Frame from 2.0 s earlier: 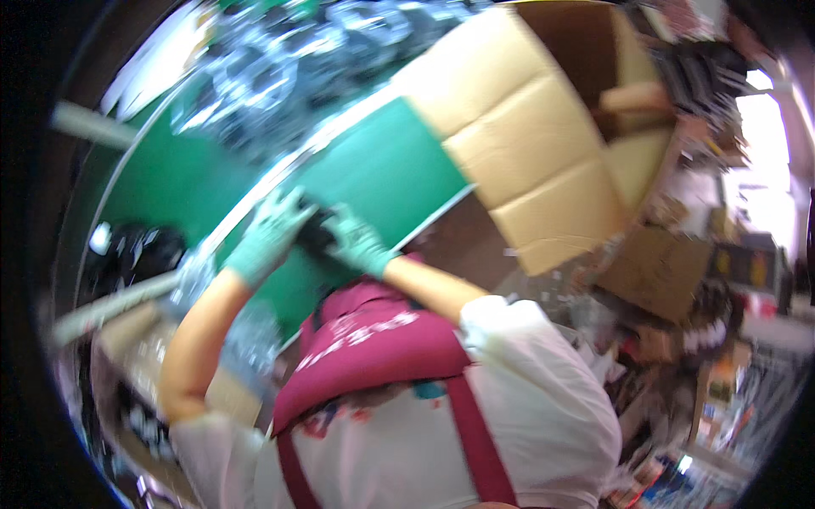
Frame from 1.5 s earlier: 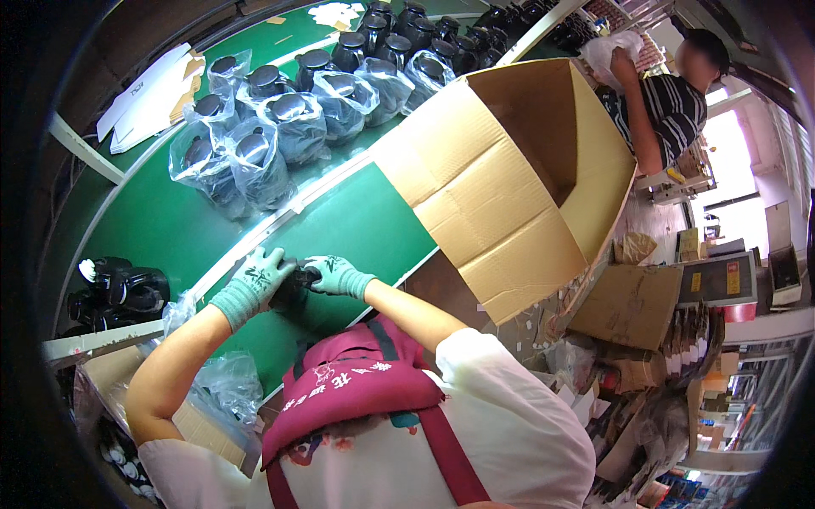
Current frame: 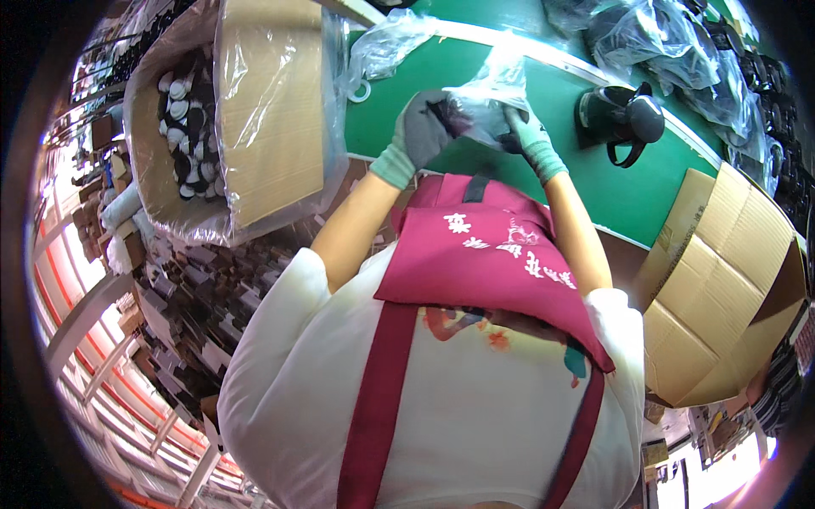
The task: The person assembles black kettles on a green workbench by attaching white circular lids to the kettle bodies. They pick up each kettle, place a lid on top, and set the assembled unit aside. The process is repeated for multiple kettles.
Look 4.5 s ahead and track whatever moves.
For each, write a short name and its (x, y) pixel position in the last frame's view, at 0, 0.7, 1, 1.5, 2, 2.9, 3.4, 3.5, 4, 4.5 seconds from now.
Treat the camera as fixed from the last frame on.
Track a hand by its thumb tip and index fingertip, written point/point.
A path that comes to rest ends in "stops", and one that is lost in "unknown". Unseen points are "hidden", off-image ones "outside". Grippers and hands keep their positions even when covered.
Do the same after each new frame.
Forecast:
black kettle: (618, 117) (616, 113) (553, 128) (541, 115) (548, 105) (518, 95) outside outside stops
clear plastic bag: (490, 95) (537, 98) (511, 86) (525, 83) (530, 92) (515, 91) outside outside stops
black kettle: outside outside outside outside outside outside outside outside outside (519, 111)
left hand: (453, 107)/(463, 107) (537, 74)/(522, 80) (513, 70)/(512, 78) (557, 128)/(571, 99) (508, 113)/(510, 93) (480, 117)/(470, 84) outside outside outside (497, 121)/(530, 70)
right hand: (492, 112)/(504, 94) (639, 146)/(662, 129) (563, 171)/(594, 154) (545, 150)/(580, 124) (542, 96)/(587, 77) (572, 104)/(569, 96) (593, 112)/(588, 109) (569, 113)/(563, 111) (513, 80)/(518, 69) (510, 138)/(526, 119)

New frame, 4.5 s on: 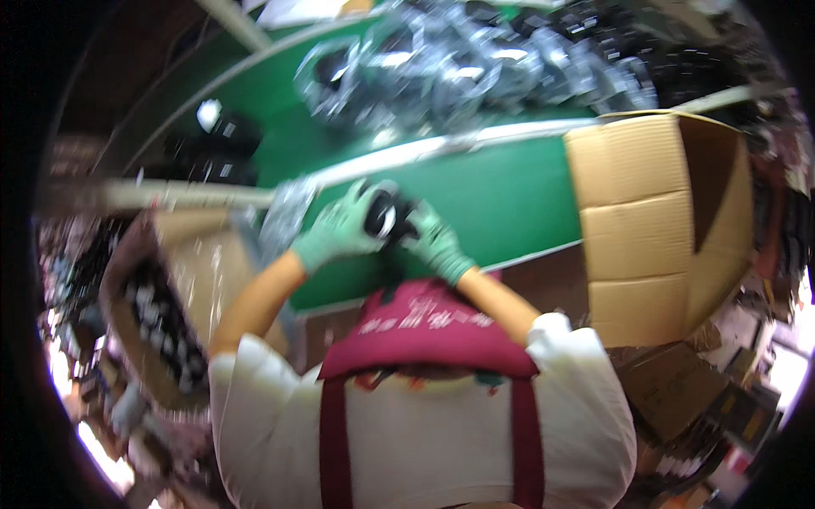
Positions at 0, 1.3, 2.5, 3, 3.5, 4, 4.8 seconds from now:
left hand: (379, 235)/(381, 183) (383, 219)/(401, 177) (366, 226)/(390, 189) (405, 217)/(385, 177) (384, 228)/(399, 175) (407, 208)/(398, 165) (395, 232)/(411, 224)
right hand: (403, 240)/(406, 218) (399, 231)/(405, 206) (390, 231)/(396, 206) (405, 230)/(407, 201) (403, 232)/(406, 204) (405, 230)/(407, 203) (415, 236)/(403, 213)

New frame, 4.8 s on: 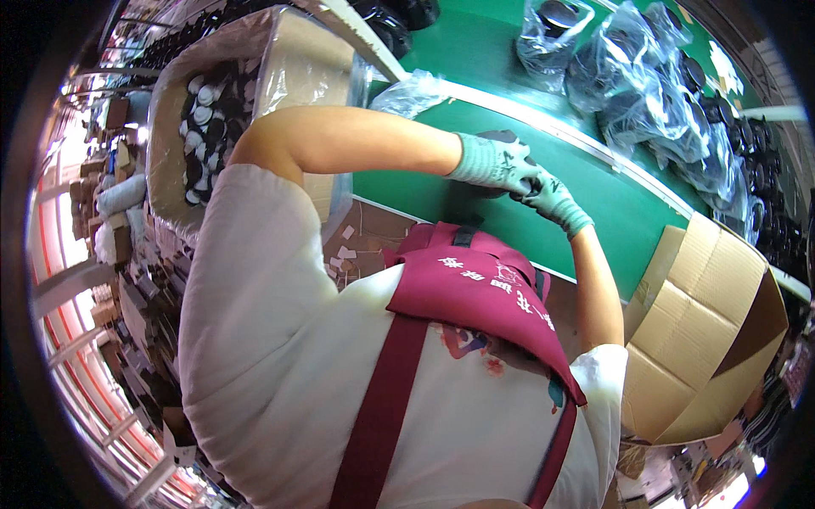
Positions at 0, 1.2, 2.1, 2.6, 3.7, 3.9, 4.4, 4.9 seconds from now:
black kettle: (494, 165) (584, 164) (584, 164) (582, 164) (513, 142) (504, 121) (499, 131) (514, 21)
clear plastic bag: (410, 95) (452, 139) (491, 130) (473, 177) (499, 119) (497, 118) (495, 131) (516, 20)
left hand: (508, 183)/(526, 187) (445, 85)/(449, 88) (460, 133)/(462, 128) (492, 139)/(485, 139) (483, 145)/(493, 121) (487, 127)/(492, 101) (493, 167)/(478, 141) (499, 40)/(482, 31)
right hand: (512, 198)/(514, 172) (507, 188)/(536, 161) (482, 169)/(491, 149) (586, 169)/(612, 129) (508, 163)/(557, 144) (494, 132)/(533, 106) (518, 131)/(530, 120) (565, 134)/(567, 128)

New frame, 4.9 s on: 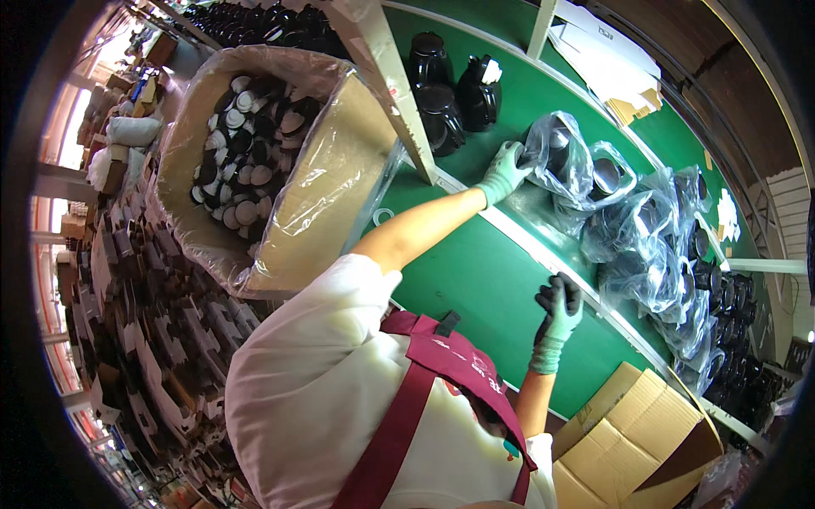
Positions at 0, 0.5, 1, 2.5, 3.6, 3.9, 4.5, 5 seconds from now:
black kettle: (439, 121) (445, 115) (510, 270) (513, 281) (505, 277) (495, 284) (577, 327) (584, 328)
black kettle: (479, 97) (479, 97) (479, 97) (479, 97) (479, 97) (479, 97) (484, 101) (502, 217)
black and white round lid: (489, 71) (489, 71) (489, 71) (489, 71) (489, 71) (489, 71) (491, 72) (471, 184)
left hand: (534, 169)/(522, 154) (477, 134)/(469, 134) (492, 305)/(494, 292) (497, 284)/(524, 244) (484, 282)/(525, 249) (482, 275)/(503, 290) (505, 118)/(493, 115) (494, 251)/(492, 244)
right hand: (559, 284)/(562, 277) (511, 298)/(512, 293) (495, 287)/(516, 281) (490, 286)/(503, 277) (482, 288)/(502, 283) (489, 297)/(500, 276) (559, 347)/(577, 347) (514, 306)/(539, 296)

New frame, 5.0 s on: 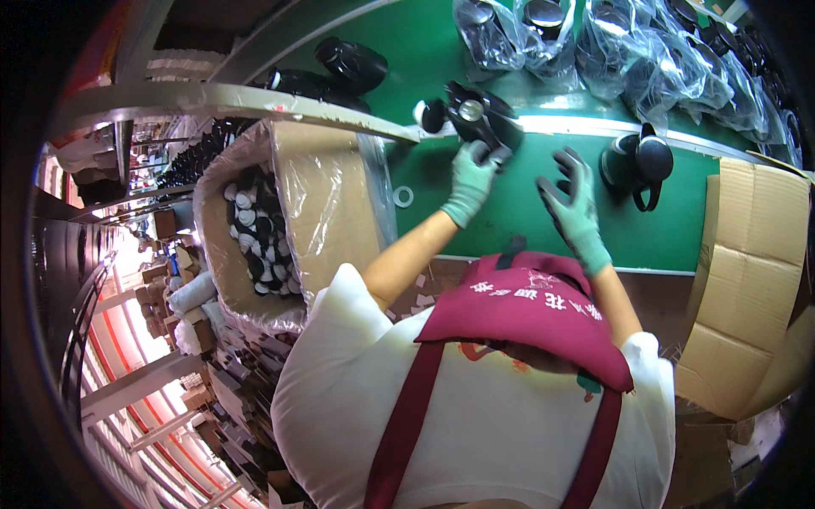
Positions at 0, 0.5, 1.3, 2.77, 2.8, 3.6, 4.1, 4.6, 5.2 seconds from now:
black kettle: (484, 121) (524, 159) (556, 172) (553, 170) (553, 170) (558, 177) (552, 186) (534, 187) (594, 144)
black and white round lid: (429, 116) (511, 244) (517, 157) (553, 153) (553, 153) (561, 163) (549, 163) (539, 166) (608, 121)
left hand: (501, 154)/(496, 149) (479, 222)/(464, 198) (526, 187)/(505, 136) (552, 184)/(553, 129) (553, 186)/(552, 130) (554, 186)/(574, 148) (539, 184)/(570, 172) (535, 189)/(565, 181) (268, 198)/(248, 199)
right hand: (543, 185)/(561, 159) (539, 182)/(552, 170) (560, 204)/(572, 189) (549, 198)/(563, 183) (549, 198)/(563, 183) (547, 200)/(563, 181) (556, 209)/(564, 187) (558, 210)/(558, 180) (605, 168)/(620, 150)

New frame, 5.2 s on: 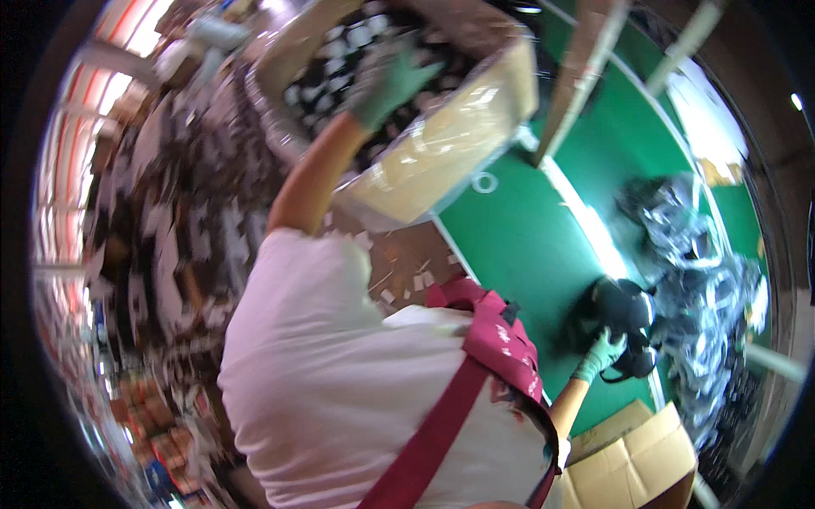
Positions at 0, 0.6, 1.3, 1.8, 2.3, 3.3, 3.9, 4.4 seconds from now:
plastic-lined cardboard box of lids: (395, 108) (395, 108) (384, 83) (356, 66) (369, 38) stops
black kettle: hidden hidden (535, 81) (535, 81) (523, 83) (538, 212) (548, 237) (548, 236)
left hand: (450, 67)/(434, 43) (476, 151)/(473, 120) (398, 211)/(405, 213) (378, 162)/(381, 166) (513, 92)/(516, 69) (509, 212)/(506, 198) (536, 225)/(581, 233) (530, 228)/(576, 225)
right hand: (603, 328)/(621, 330) (570, 327)/(581, 321) (431, 154)/(446, 129) (456, 111)/(471, 104) (480, 163)/(490, 167) (504, 241)/(521, 242) (518, 235)/(539, 246) (516, 239)/(537, 241)

